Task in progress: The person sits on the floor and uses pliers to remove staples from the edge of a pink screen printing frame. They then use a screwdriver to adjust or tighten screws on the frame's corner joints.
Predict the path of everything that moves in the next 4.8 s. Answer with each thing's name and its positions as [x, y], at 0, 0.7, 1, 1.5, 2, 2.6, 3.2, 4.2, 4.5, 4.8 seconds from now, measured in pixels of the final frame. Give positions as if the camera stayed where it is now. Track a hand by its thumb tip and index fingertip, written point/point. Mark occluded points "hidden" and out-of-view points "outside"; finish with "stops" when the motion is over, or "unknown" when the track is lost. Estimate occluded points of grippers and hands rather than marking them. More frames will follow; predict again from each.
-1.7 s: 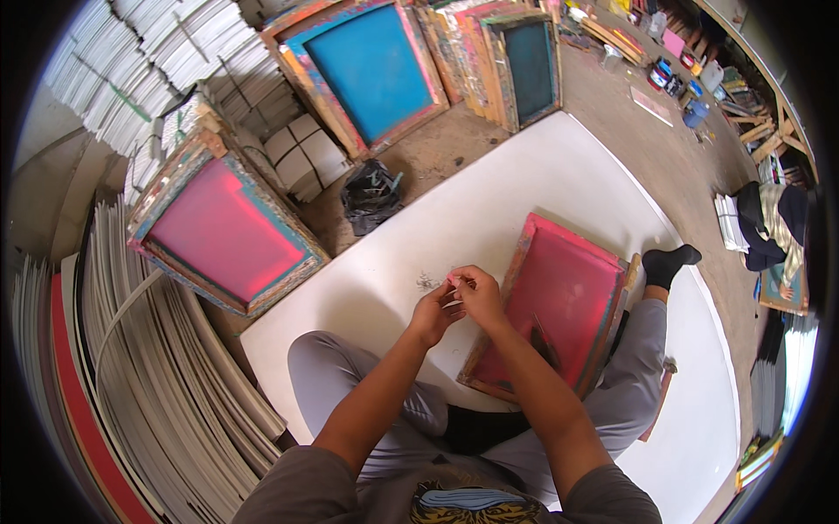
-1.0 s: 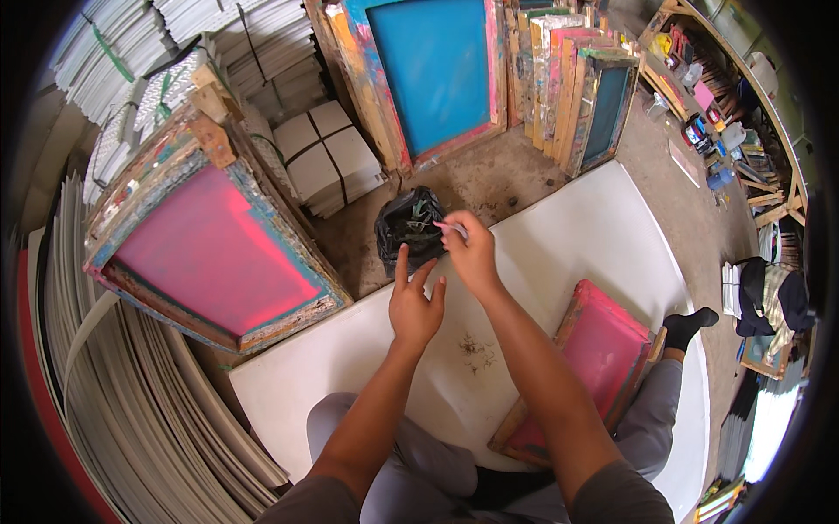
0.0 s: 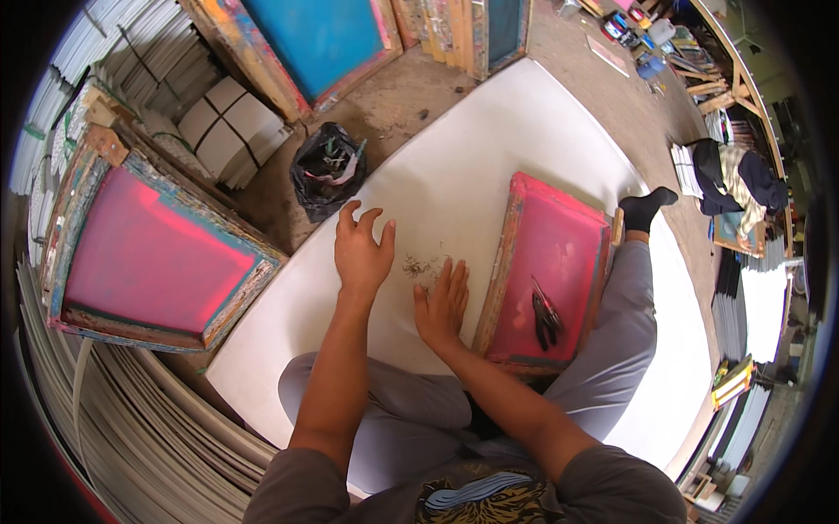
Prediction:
left hand: [389, 223]/[377, 212] [420, 261]/[412, 249] [419, 266]/[411, 254] [415, 259]/[411, 249] [409, 248]/[407, 244] [414, 246]/[410, 248] [419, 236]/[416, 244] [409, 263]/[405, 230] [438, 277]/[437, 252] [433, 263]/[432, 242]
right hand: [418, 285]/[452, 260] [419, 324]/[460, 312] [400, 300]/[439, 285] [401, 269]/[436, 247] [414, 276]/[449, 263] [413, 262]/[444, 240] [400, 305]/[430, 275] [388, 300]/[414, 269] [421, 345]/[447, 316] [450, 336]/[480, 308]

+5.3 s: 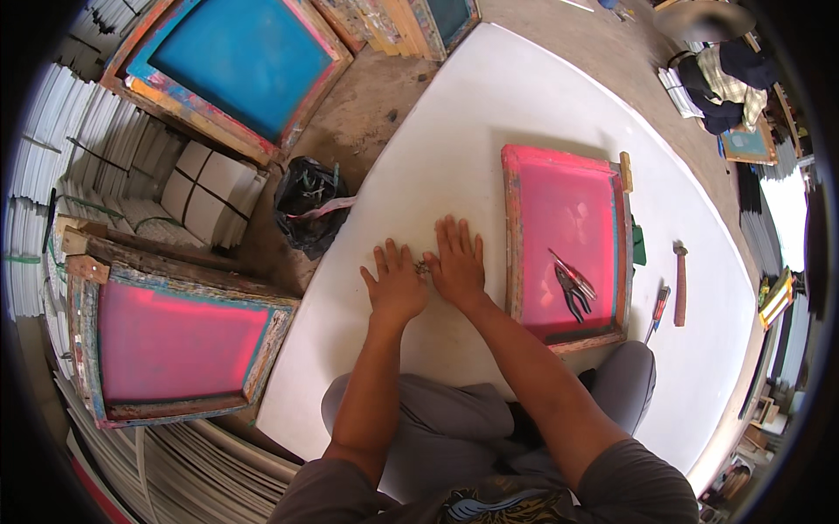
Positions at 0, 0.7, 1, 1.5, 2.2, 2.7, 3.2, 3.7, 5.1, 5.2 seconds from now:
pink screen printing frame: [566, 246] [566, 246] [566, 246] [566, 246] [564, 246] [557, 260] stops
red-handled screwdriver: [573, 272] [573, 272] [573, 272] [573, 272] [573, 272] [576, 282] [578, 291] [529, 293] [490, 280] [490, 281]
black-handled pliers: [573, 292] [573, 292] [573, 292] [573, 292] [573, 292] [575, 301] [575, 300] [594, 315] stops
left hand: [421, 276]/[402, 248] [402, 281]/[396, 256] [405, 285]/[401, 257] [406, 268]/[395, 250] [439, 256]/[432, 238] [464, 269]/[451, 233] [470, 261]/[462, 219] [459, 267]/[464, 242] [461, 275]/[460, 269] [460, 275]/[459, 271]
right hand: [426, 257]/[439, 224] [421, 291]/[452, 256] [412, 285]/[430, 248] [457, 252]/[487, 219] [508, 299]/[524, 270] [574, 306]/[587, 275] [578, 307]/[589, 295] [528, 300]/[530, 282] [504, 303]/[499, 280] [504, 304]/[499, 281]

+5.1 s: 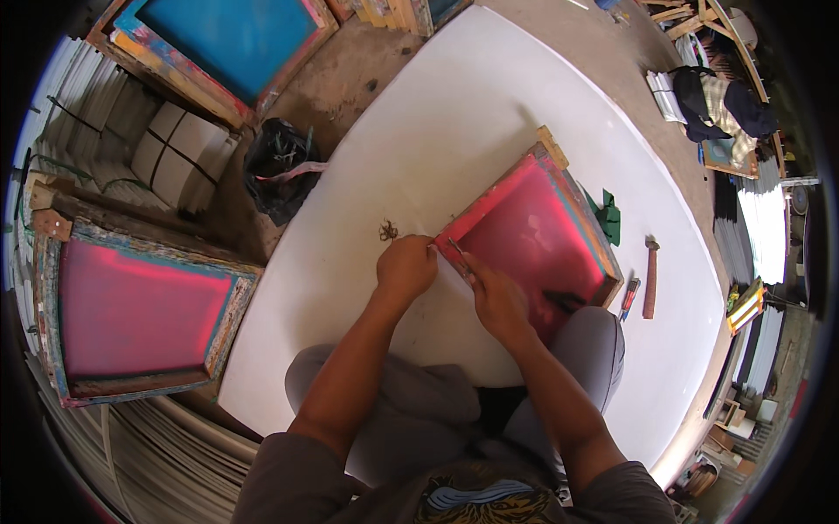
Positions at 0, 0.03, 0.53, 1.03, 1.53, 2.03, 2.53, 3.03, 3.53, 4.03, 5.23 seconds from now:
red-handled screwdriver: [461, 255] [461, 256] [463, 264] [461, 265] [468, 268] [461, 279] [453, 278] [453, 270] [448, 265] [459, 273] [466, 260]
right hand: [475, 280]/[471, 256] [475, 281]/[470, 257] [470, 279]/[465, 259] [469, 286]/[464, 262] [476, 285]/[480, 271] [465, 289]/[466, 271] [454, 292]/[458, 263] [447, 301]/[447, 263] [443, 284]/[447, 249] [451, 291]/[461, 254] [473, 280]/[473, 252]

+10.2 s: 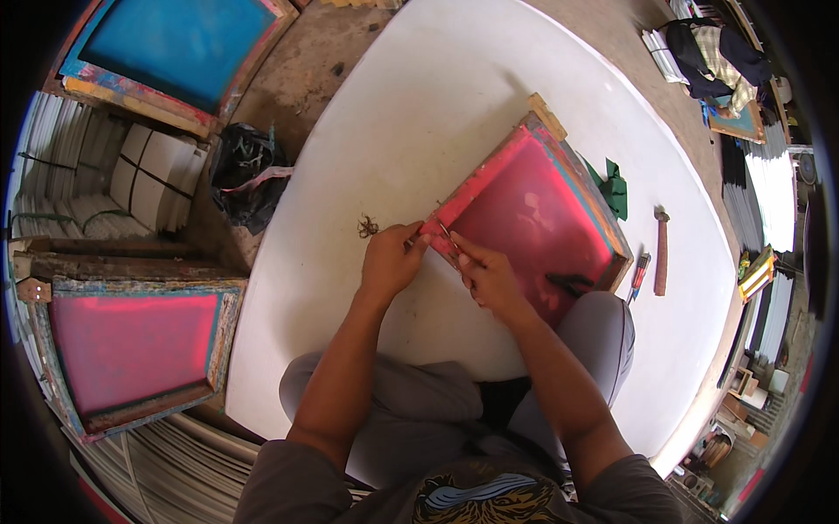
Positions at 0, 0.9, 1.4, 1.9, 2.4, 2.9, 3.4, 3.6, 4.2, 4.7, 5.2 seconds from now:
red-handled screwdriver: [456, 246] [463, 235] [456, 233] [455, 233] [456, 236] [462, 235] [480, 244] [479, 229] [472, 224] stops
right hand: [462, 258]/[454, 238] [473, 257]/[467, 229] [460, 264]/[460, 230] [458, 256]/[459, 226] [458, 254]/[460, 228] [466, 247]/[464, 221] [478, 257]/[482, 241] [484, 245]/[484, 226] [479, 240]/[476, 220] [478, 235]/[472, 215] [482, 240]/[477, 221]

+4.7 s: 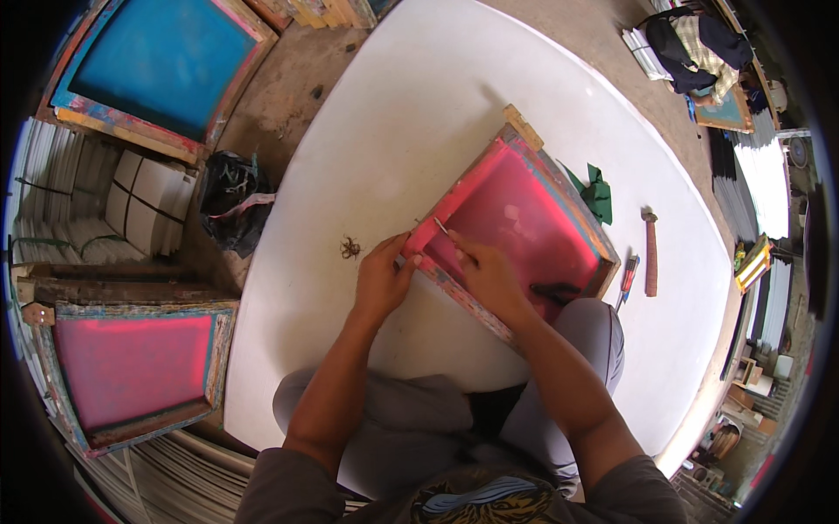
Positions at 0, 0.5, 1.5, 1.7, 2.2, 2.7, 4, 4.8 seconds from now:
red-handled screwdriver: [451, 237] [452, 239] [444, 235] [450, 235] [451, 238] [454, 246] [478, 166] [440, 214]
right hand: [459, 251]/[453, 231] [463, 255]/[458, 236] [451, 265]/[450, 246] [456, 254]/[448, 234] [456, 256]/[449, 233] [460, 237]/[444, 228] [483, 189]/[484, 184] [432, 223]/[435, 209]

